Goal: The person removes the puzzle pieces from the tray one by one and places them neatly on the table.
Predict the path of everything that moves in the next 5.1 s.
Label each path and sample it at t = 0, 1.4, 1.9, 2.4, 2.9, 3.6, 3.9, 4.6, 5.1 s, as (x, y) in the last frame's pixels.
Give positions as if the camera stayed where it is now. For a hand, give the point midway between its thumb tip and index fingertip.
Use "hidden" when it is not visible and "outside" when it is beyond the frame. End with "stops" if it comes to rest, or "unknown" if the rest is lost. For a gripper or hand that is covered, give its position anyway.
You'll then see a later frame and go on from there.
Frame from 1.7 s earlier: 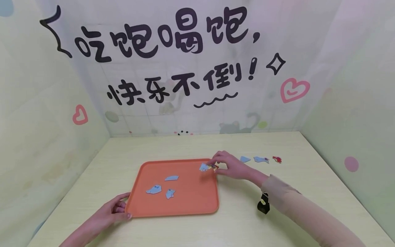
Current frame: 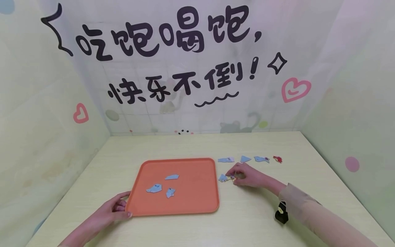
long narrow blue puzzle piece: (172, 177) (172, 177) (172, 177) (172, 177) (172, 177) (172, 178) (177, 168) (202, 162) (219, 159)
right hand: (223, 179) (199, 171) (178, 174) (165, 174) (165, 177) (166, 177) (171, 168) (196, 162) (214, 158)

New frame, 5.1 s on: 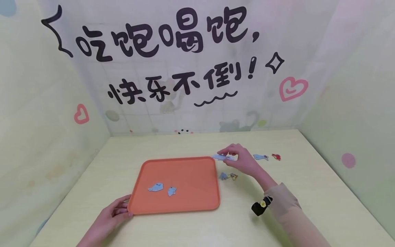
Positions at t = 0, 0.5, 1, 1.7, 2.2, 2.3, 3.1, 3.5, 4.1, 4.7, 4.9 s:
long narrow blue puzzle piece: (219, 157) (240, 161) (250, 172) (250, 174) stops
right hand: (214, 157) (234, 161) (244, 171) (242, 173) (242, 173) (242, 173) (203, 161) (183, 165) (169, 174) (164, 188) (163, 191)

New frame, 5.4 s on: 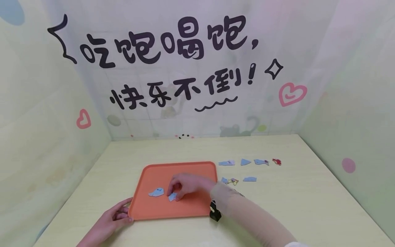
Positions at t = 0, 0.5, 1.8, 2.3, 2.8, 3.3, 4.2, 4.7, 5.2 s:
small star-like blue puzzle piece: (173, 196) (173, 197) (216, 170) (241, 167) (262, 169) (265, 176) stops
right hand: (166, 196) (166, 197) (208, 170) (233, 167) (253, 169) (257, 175) (259, 177) (259, 177) (252, 173)

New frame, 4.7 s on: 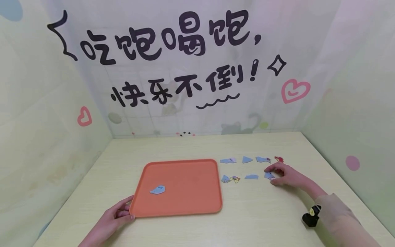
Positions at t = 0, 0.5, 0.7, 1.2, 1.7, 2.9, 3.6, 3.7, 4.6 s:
right hand: (260, 175) (254, 172) (244, 167) (214, 161) (186, 162) (153, 185) (154, 189) (155, 189) (157, 190)

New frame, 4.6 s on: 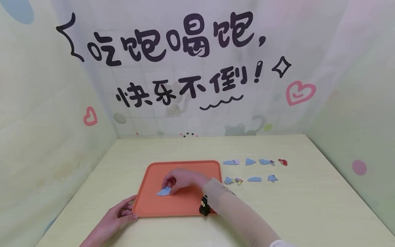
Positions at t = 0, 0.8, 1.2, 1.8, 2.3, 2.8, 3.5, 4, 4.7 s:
wide tapered blue puzzle piece: (164, 191) (171, 175) (185, 168) (211, 159) (236, 156) (267, 159) (286, 169) (289, 174) (289, 176)
right hand: (160, 191) (168, 175) (181, 167) (207, 159) (232, 156) (261, 159) (281, 168) (284, 174) (284, 175)

